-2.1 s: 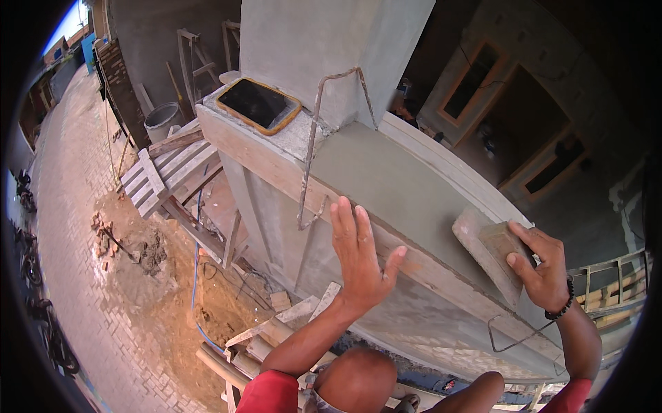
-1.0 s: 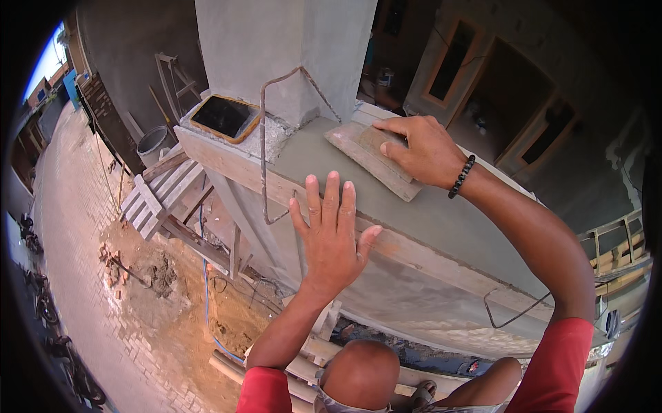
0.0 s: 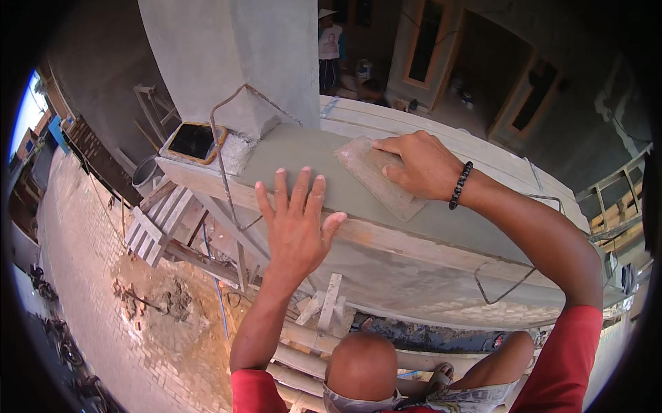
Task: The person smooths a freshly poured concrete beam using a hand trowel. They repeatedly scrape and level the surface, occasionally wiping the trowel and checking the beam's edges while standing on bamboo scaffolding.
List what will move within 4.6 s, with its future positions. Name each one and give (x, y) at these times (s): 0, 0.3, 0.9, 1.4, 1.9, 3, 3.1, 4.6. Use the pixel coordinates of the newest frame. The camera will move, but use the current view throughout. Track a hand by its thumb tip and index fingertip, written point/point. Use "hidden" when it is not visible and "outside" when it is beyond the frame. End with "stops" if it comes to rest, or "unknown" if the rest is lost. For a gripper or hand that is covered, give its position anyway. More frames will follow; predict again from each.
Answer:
wooden hand trowel: (378, 176) (479, 244) (444, 232) (404, 164) (513, 256) (577, 274) (576, 274) (593, 251)
left hand: (336, 214)/(318, 179) (351, 223)/(329, 182) (371, 230)/(358, 186) (370, 231)/(355, 186) unknown
right hand: (393, 171)/(383, 147) (502, 235)/(487, 200) (464, 236)/(451, 202) (413, 155)/(407, 131) (536, 272)/(534, 221) (588, 282)/(592, 258) (587, 282)/(591, 259) (599, 264)/(607, 217)

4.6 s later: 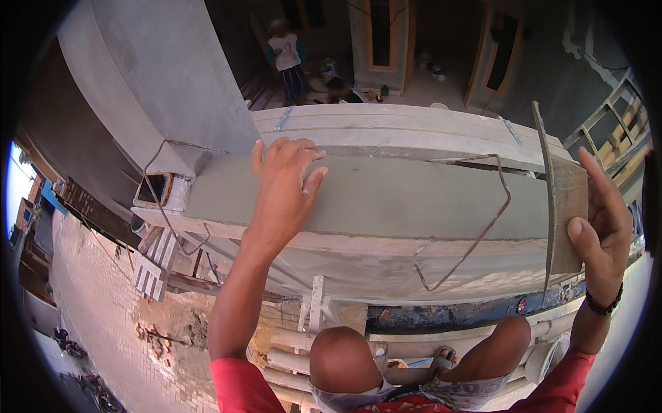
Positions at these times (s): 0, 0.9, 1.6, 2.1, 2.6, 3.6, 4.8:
wooden hand trowel: (559, 206) (408, 262) (464, 126) (562, 201) (525, 193) (523, 232) (551, 222)
left hand: (319, 174)/(320, 155) (330, 244)/(310, 202) (351, 254)/(339, 206) (375, 247)/(360, 202) (397, 244)/(383, 187) (426, 207)/(441, 165) (474, 273)/(486, 219)
right hand: (570, 222)/(573, 156) (420, 253)/(416, 213) (474, 118)/(462, 80) (575, 199)/(570, 165) (539, 192)/(533, 166) (542, 236)/(534, 217) (564, 224)/(559, 205)

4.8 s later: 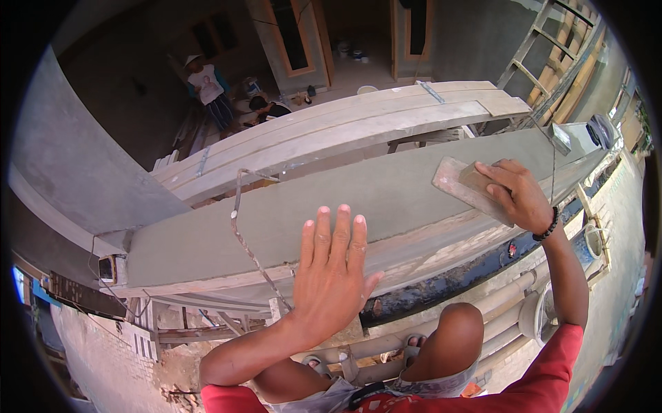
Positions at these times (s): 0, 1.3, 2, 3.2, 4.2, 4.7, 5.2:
wooden hand trowel: (471, 188) (502, 171) (549, 264) (417, 255) (501, 228) (505, 323) (525, 391)
left hand: (375, 276)/(361, 220) (378, 259)/(365, 210) (359, 336)/(369, 304) (279, 322)/(245, 278) (281, 392)/(253, 360) outside/(304, 391) outside
right hand: (490, 185)/(476, 164) (516, 171)/(511, 154) (564, 264)/(565, 240) (444, 279)/(438, 240) (518, 239)/(517, 203) (517, 336)/(525, 301) (532, 389)/(537, 375)

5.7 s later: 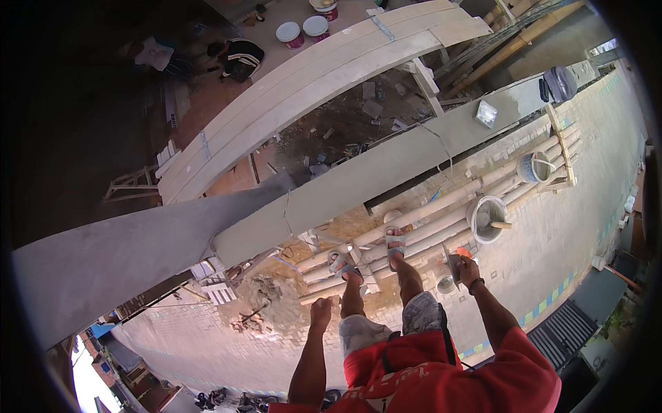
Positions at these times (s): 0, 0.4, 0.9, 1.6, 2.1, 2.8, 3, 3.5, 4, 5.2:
wooden hand trowel: (452, 266) (453, 271) (415, 286) (407, 296) (406, 306) (389, 297) (387, 296) (386, 287) (422, 267) (464, 260)
left hand: (331, 298)/(331, 304) (326, 301)/(327, 301) (309, 298)/(311, 297) (292, 248)/(276, 247) (295, 247)/(272, 240) (295, 249)/(274, 240) (294, 249)/(274, 239) (290, 257)/(269, 248) (324, 297)/(320, 295) (344, 290)/(341, 284)
right hand: (457, 263)/(460, 258) (463, 261)/(460, 265) (437, 269)/(433, 270) (436, 279)/(434, 275) (434, 294)/(432, 289) (426, 286)/(417, 285) (423, 289)/(415, 285) (418, 279)/(408, 273) (432, 262)/(429, 253) (466, 264)/(461, 259)

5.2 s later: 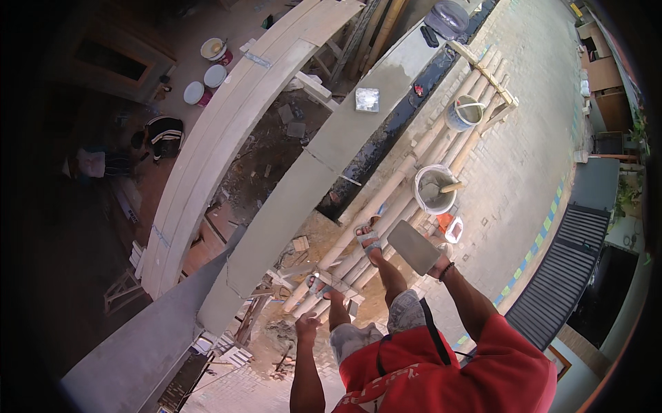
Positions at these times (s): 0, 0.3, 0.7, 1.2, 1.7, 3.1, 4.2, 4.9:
wooden hand trowel: (414, 248) (419, 244) (415, 259) (405, 225) (401, 223) stops
square white-grey smoothing block: (367, 100) (367, 100) (367, 100) (367, 100) (367, 100) (368, 101) (344, 147) (338, 156)
left hand: (319, 319)/(315, 314) (325, 316)/(324, 317) (321, 320)/(320, 318) (333, 301)/(331, 301) (338, 294)/(334, 294) (340, 319)/(338, 319) (345, 316)/(348, 315) (347, 321)/(351, 321)
right hand: (423, 247)/(416, 245) (429, 245)/(423, 242) (418, 261)/(423, 253) (412, 229)/(415, 224) (400, 226)/(405, 216) (380, 115)/(377, 100) (346, 159)/(338, 143) (350, 164)/(337, 149)

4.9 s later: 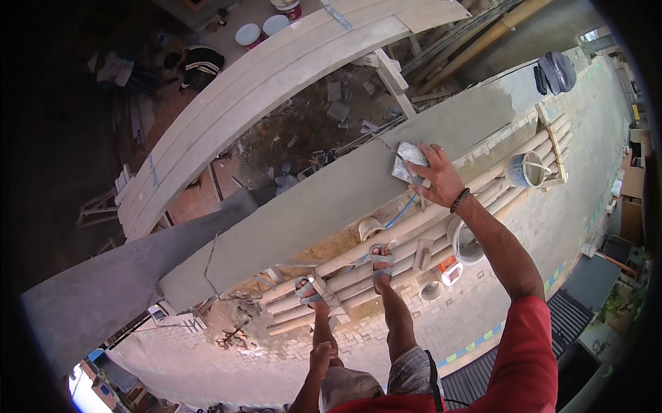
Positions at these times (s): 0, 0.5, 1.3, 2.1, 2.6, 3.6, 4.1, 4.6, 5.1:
square white-grey smoothing block: (411, 163) (459, 136) (430, 135) (422, 120) (430, 140) (406, 153) (462, 144) (490, 127) (491, 118)
left hand: (328, 345)/(331, 345) (338, 337)/(336, 331) (374, 256)/(353, 225) (384, 235)/(366, 203) (380, 236)/(363, 205) (381, 237)/(361, 206) (388, 235)/(370, 202) (398, 228)/(387, 192) (412, 207)/(409, 170)
right hand: (417, 178)/(410, 154) (446, 150)/(450, 129) (424, 143)/(430, 122) (412, 134)/(415, 113) (420, 142)/(426, 122) (413, 160)/(415, 135) (453, 155)/(455, 133) (479, 136)/(485, 117) (479, 126)/(485, 110)

